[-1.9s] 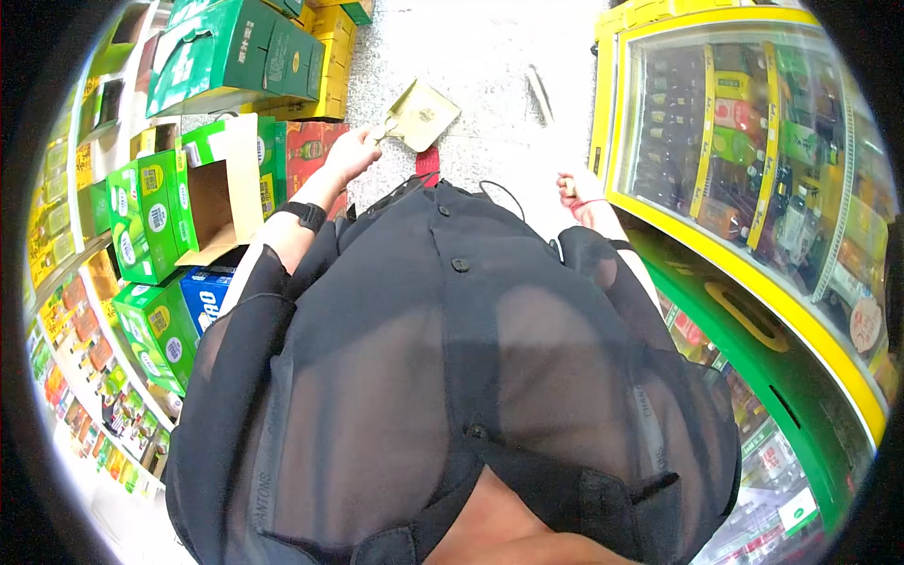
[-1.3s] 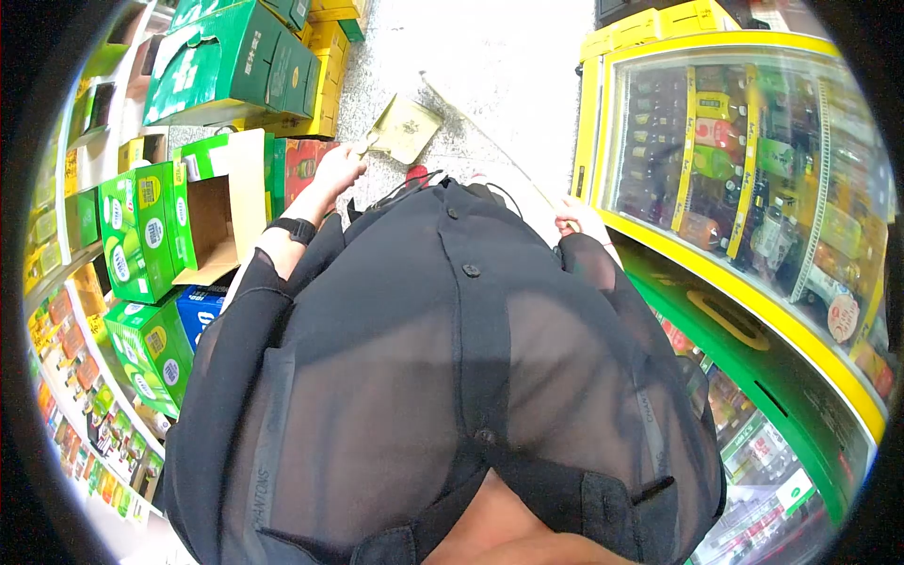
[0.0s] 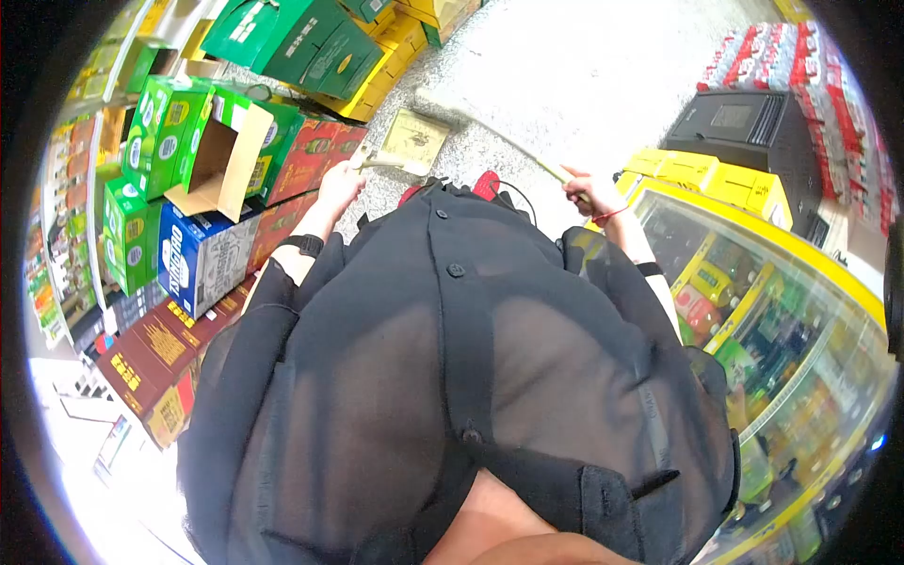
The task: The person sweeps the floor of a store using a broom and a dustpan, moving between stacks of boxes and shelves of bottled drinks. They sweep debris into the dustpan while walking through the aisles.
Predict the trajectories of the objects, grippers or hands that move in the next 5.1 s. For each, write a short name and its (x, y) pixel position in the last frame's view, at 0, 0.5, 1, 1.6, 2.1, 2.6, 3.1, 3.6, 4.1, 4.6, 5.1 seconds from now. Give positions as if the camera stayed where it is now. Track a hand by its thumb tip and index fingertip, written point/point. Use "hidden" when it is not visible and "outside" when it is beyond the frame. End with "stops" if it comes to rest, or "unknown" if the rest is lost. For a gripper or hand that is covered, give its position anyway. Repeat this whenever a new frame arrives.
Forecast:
pale yellow-green long-handled dustpan: (411, 143) (410, 154) (409, 163) (434, 88) (469, 30) (477, 22) (512, 11) (558, 2) (604, 7) (648, 31) (658, 27)
pale yellow-green broom: (497, 133) (498, 89) (457, 156) (541, 27) (534, 13) (577, 6) outside (623, 25) (716, 62) (690, 71) (724, 91)
left hand: (362, 180)/(361, 173) (367, 207)/(365, 198) (365, 201)/(363, 192) (395, 136)/(394, 123) (422, 71)/(422, 63) (433, 53)/(433, 51) (474, 39)/(471, 34) (516, 10)/(515, 9) (565, 2)/(563, 1) (615, 16)/(616, 14) (632, 12)/(630, 11)
right hand: (566, 188)/(562, 167) (510, 125)/(512, 122) (532, 169)/(516, 158) (592, 63)/(590, 50) (574, 50)/(569, 42) (655, 49)/(644, 43) (611, 19)/(612, 21) (688, 78)/(671, 69) (721, 89)/(718, 88) (719, 122)/(708, 110) (736, 137)/(729, 132)

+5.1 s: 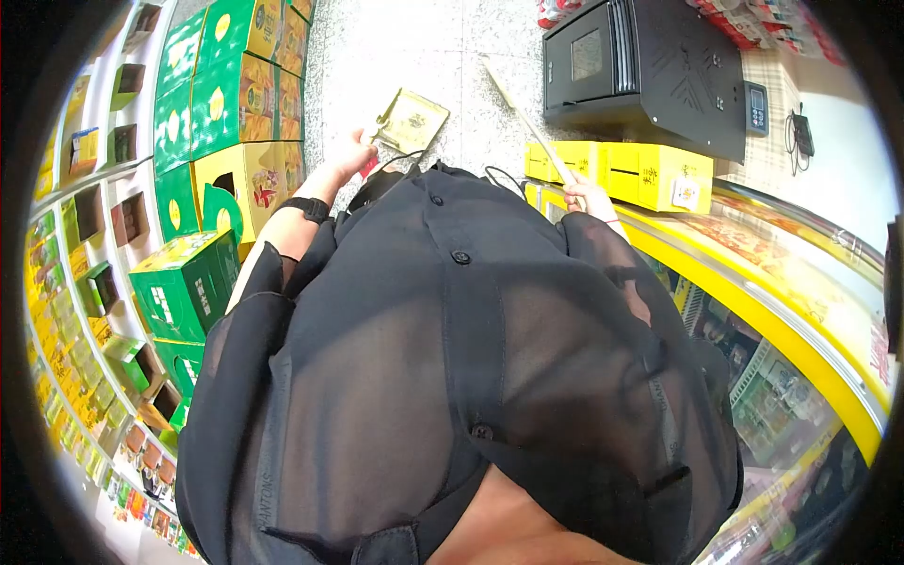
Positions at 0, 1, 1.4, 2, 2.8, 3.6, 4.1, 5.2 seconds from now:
pale yellow-green long-handled dustpan: (411, 123) (321, 63) (295, 53) (306, 35) outside outside outside outside
pale yellow-green broom: (530, 126) (384, 67) (445, 48) (394, 2) outside outside outside outside
left hand: (372, 150)/(373, 138) (295, 80)/(302, 71) (270, 74)/(276, 66) (267, 68)/(270, 63) (305, 11)/(311, 7) outside outside outside
right hand: (568, 189)/(563, 171) (437, 101)/(442, 92) (482, 78)/(483, 78) (429, 23)/(430, 23) outside outside outside outside

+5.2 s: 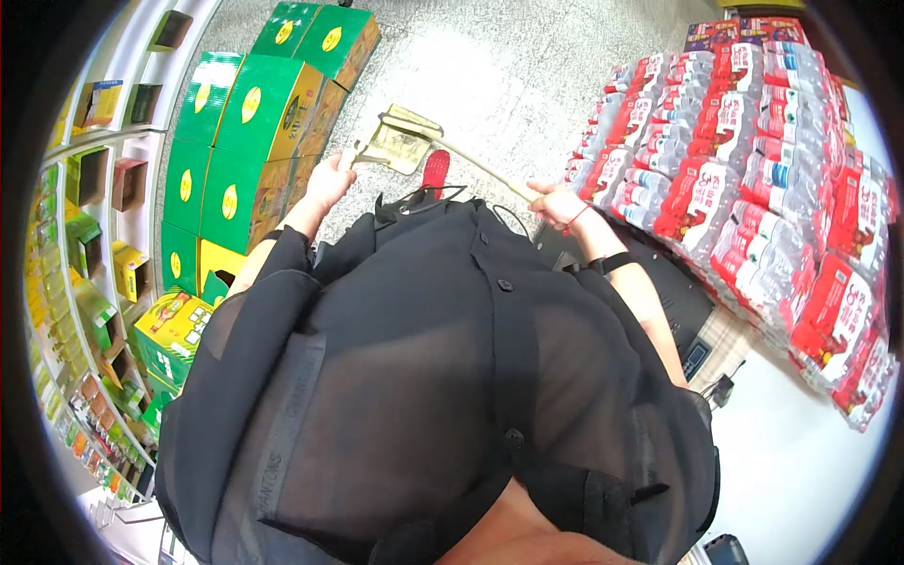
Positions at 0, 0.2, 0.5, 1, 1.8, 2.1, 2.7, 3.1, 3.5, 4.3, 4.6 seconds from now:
pale yellow-green long-handled dustpan: (400, 143) (397, 127) (387, 109) (369, 110) (379, 92) (397, 77) (435, 50) (474, 39) (531, 30) (566, 18) (562, 6)
pale yellow-green broom: (470, 160) (483, 110) (482, 46) (422, 85) (506, 22) (481, 33) (530, 46) (625, 87) (600, 60) (665, 62) (627, 29)
left hand: (350, 176)/(350, 163) (340, 176)/(339, 162) (336, 168)/(335, 157) (327, 172)/(325, 162) (335, 156)/(333, 148) (352, 141)/(351, 134) (378, 89)/(379, 83) (413, 64)/(415, 58) (472, 38)/(472, 34) outside outside
right hand: (534, 209)/(529, 185) (567, 160)/(561, 144) (519, 85)/(516, 85) (483, 108)/(476, 106) (528, 41)/(526, 44) (510, 72)/(508, 67) (597, 105)/(588, 99) (631, 109)/(629, 108) (623, 106)/(614, 101) (669, 85)/(665, 84) (641, 66)/(637, 64)

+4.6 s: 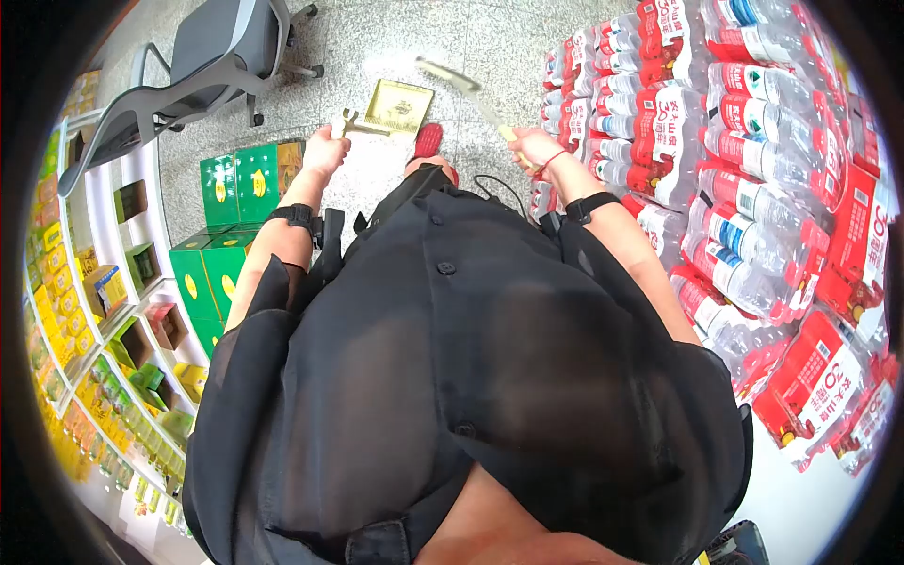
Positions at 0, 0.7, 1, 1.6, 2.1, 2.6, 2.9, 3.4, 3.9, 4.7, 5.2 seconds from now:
pale yellow-green long-handled dustpan: (397, 109) (381, 60) (376, 40) (367, 28) (372, 13) outside outside outside outside outside outside
pale yellow-green broom: (477, 97) (519, 41) (532, 22) (431, 26) outside outside outside outside outside outside outside
left hand: (344, 144)/(344, 137) (331, 96)/(332, 92) (325, 74)/(327, 71) (317, 58)/(319, 55) (324, 45)/(327, 42) outside outside outside outside outside outside
right hand: (511, 145)/(508, 140) (574, 91)/(567, 86) (549, 43)/(547, 46) (502, 48)/(497, 47) (558, 5)/(553, 7) outside outside outside outside outside outside

